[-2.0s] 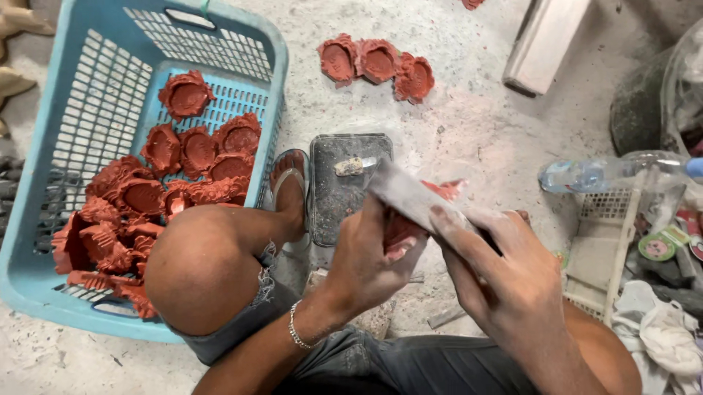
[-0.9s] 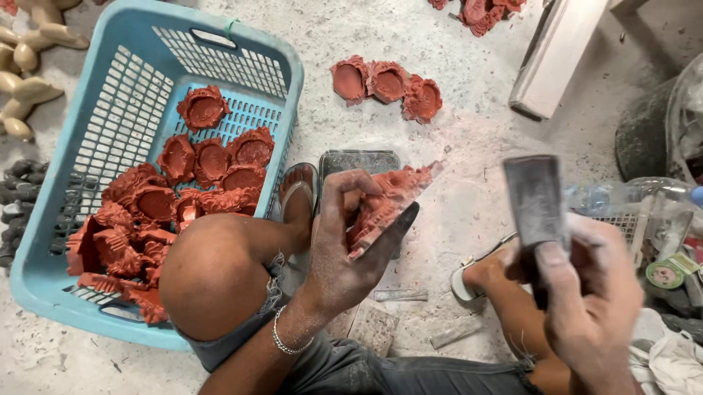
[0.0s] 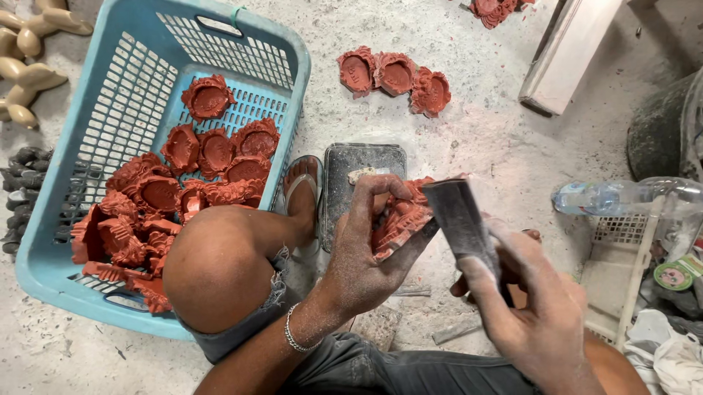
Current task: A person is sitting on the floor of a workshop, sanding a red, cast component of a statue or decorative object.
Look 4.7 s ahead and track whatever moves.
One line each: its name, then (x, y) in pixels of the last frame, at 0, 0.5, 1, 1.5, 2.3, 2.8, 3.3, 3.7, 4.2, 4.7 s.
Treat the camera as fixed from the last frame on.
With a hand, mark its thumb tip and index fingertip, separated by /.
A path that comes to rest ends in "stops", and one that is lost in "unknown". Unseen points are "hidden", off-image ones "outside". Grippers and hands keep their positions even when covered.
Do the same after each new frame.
red cast ornament with flat base: (406, 214) (402, 210) (410, 212) (414, 215) (414, 215) (420, 222) (428, 220) (396, 199) (410, 206) (419, 213)
dark sandpaper sanding stick: (466, 234) (447, 232) (464, 246) (530, 259) (444, 231) (439, 225) (448, 232) (568, 233) (444, 247) (436, 205)
left hand: (435, 230)/(406, 200) (423, 226)/(398, 196) (411, 230)/(421, 210) (413, 244)/(390, 219) (422, 231)/(412, 206) (411, 246)/(409, 206) (432, 230)/(420, 203) (416, 206)/(386, 183) (433, 229)/(410, 193) (422, 230)/(415, 194)
right hand: (470, 265)/(481, 225) (452, 256)/(463, 248) (476, 264)/(479, 253) (535, 274)/(531, 261) (452, 249)/(462, 248) (449, 243)/(458, 250) (457, 245)/(469, 253) (576, 237)/(565, 251) (437, 287)/(473, 218) (447, 240)/(439, 188)

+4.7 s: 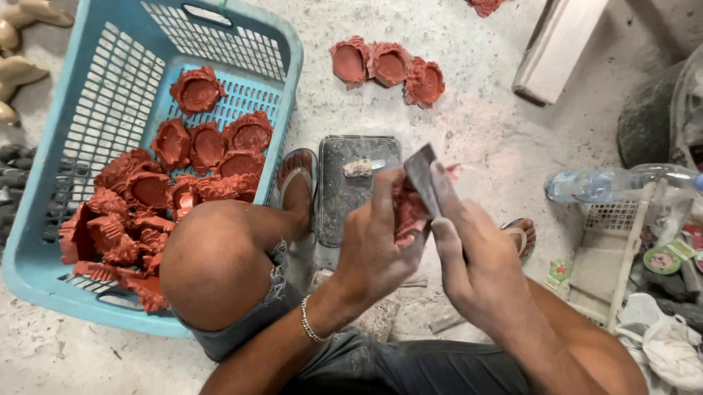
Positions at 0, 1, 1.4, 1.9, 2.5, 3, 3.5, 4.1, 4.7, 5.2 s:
red cast ornament with flat base: (415, 204) (440, 217) (429, 214) (423, 211) (486, 225) (533, 233) (462, 208) (410, 176) (406, 185) (399, 183)
dark sandpaper sanding stick: (432, 195) (551, 212) (479, 273) (447, 229) (558, 195) (561, 220) (521, 213) (443, 235) (467, 212) (441, 232)
left hand: (418, 221)/(410, 185) (457, 231)/(436, 201) (444, 233)/(420, 200) (427, 231)/(423, 189) (483, 259)/(473, 184) (530, 328)/(541, 167) (426, 180)/(488, 209) (332, 212)/(404, 140) (352, 166)/(410, 137) (346, 168)/(385, 155)
right hand: (443, 229)/(435, 178) (547, 234)/(529, 163) (482, 292)/(470, 233) (466, 252)/(449, 207) (519, 222)/(530, 224) (561, 224)/(533, 216) (518, 216)/(495, 215) (447, 277)/(439, 226) (470, 252)/(463, 213) (469, 240)/(464, 228)

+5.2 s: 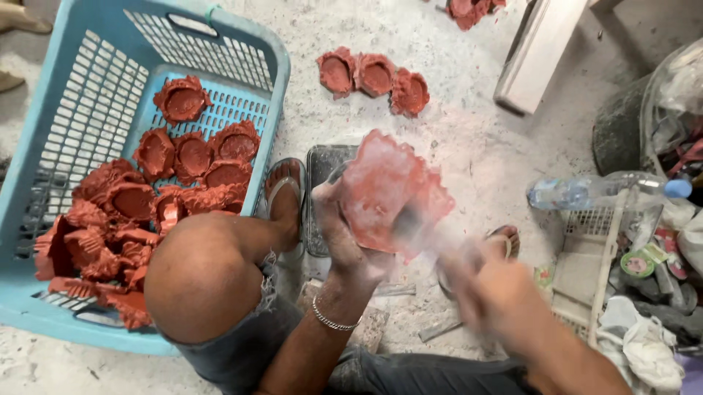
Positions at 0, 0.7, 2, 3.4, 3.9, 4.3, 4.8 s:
red cast ornament with flat base: (391, 194) (388, 189) (403, 197) (401, 207) (401, 203) (404, 204) (409, 207)
dark sandpaper sanding stick: (432, 241) (417, 252) (424, 253) (445, 234) (425, 251) (462, 213) (453, 216)
left hand: (339, 179)/(377, 167) (338, 174)/(359, 177) (370, 172)/(404, 161) (355, 188)/(380, 178) (356, 180)/(399, 159) (357, 186)/(382, 173) (353, 174)/(397, 160)
right hand: (460, 250)/(455, 237) (448, 270)/(421, 257) (447, 277)/(447, 261) (466, 251)/(461, 249) (440, 273)/(442, 279) (456, 268)/(447, 245) (457, 292)/(465, 291)

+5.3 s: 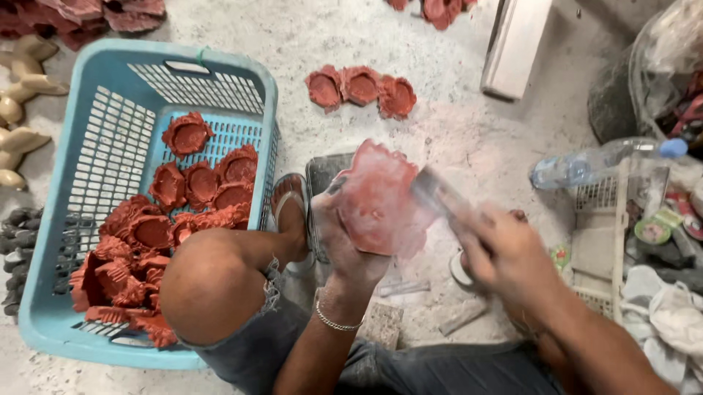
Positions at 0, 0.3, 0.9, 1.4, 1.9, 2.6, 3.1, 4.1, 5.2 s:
dark sandpaper sanding stick: (449, 205) (442, 206) (404, 258) (413, 250) (417, 245) (441, 220) (450, 200) (437, 221) (449, 217)
left hand: (327, 193)/(418, 171) (332, 200)/(355, 186) (334, 183)/(356, 173) (330, 188)/(353, 175) (344, 190)/(353, 174) (345, 185)/(372, 172) (335, 193)/(356, 194) (336, 184)/(356, 173) (338, 183)/(355, 174)
right hand: (450, 254)/(427, 226) (458, 240)/(438, 208) (431, 277)/(407, 253) (435, 267)/(414, 242) (433, 271)/(407, 239) (450, 245)/(431, 216) (446, 229)/(429, 201) (439, 237)/(428, 221) (446, 235)/(438, 213)

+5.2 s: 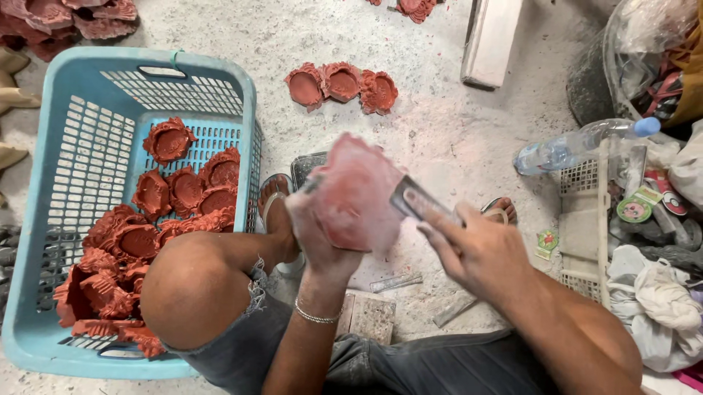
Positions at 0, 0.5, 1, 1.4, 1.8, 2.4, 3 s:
red cast ornament with flat base: (358, 193) (358, 196) (371, 203) (339, 184) (391, 195) (366, 188) (347, 194)
dark sandpaper sanding stick: (428, 210) (431, 213) (440, 213) (460, 204) (450, 199) (463, 179) (404, 210)
left hand: (313, 181)/(331, 171) (344, 186)/(366, 186) (346, 186)/(363, 182) (292, 195)/(307, 181) (310, 277)/(350, 182) (306, 182)/(336, 147) (287, 200)/(314, 161)
right hand: (426, 228)/(417, 206) (432, 231)/(425, 216) (435, 235)/(424, 213) (450, 234)/(442, 210) (433, 198)/(423, 200) (439, 206)/(443, 182) (414, 242)/(393, 215)

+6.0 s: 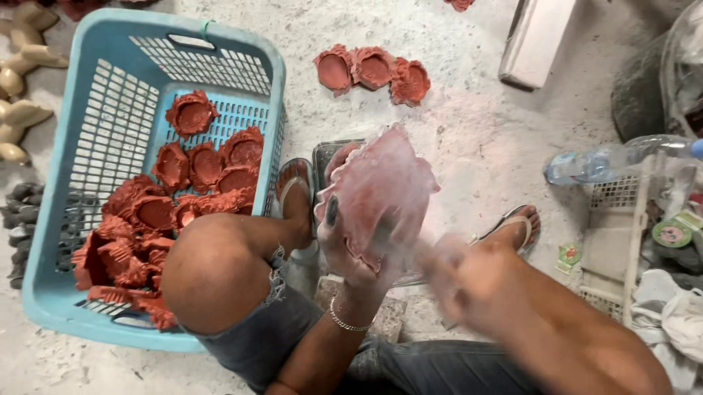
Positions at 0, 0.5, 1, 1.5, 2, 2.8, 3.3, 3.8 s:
dark sandpaper sanding stick: (409, 250) (414, 236) (435, 209) (437, 214) (430, 250) (459, 216) (459, 214) (446, 233)
left hand: (383, 252)/(331, 209) (375, 248)/(294, 214) (390, 212)/(310, 206) (397, 213)/(323, 195) (393, 209)/(315, 180) (401, 233)/(318, 184) (411, 225)/(319, 182) (416, 226)/(324, 179)
right hand: (424, 269)/(414, 236) (418, 267)/(402, 249) (507, 223)/(452, 240) (443, 237)/(435, 202) (466, 258)/(437, 226) (460, 258)/(442, 234) (472, 250)/(455, 217) (472, 246)/(457, 218)

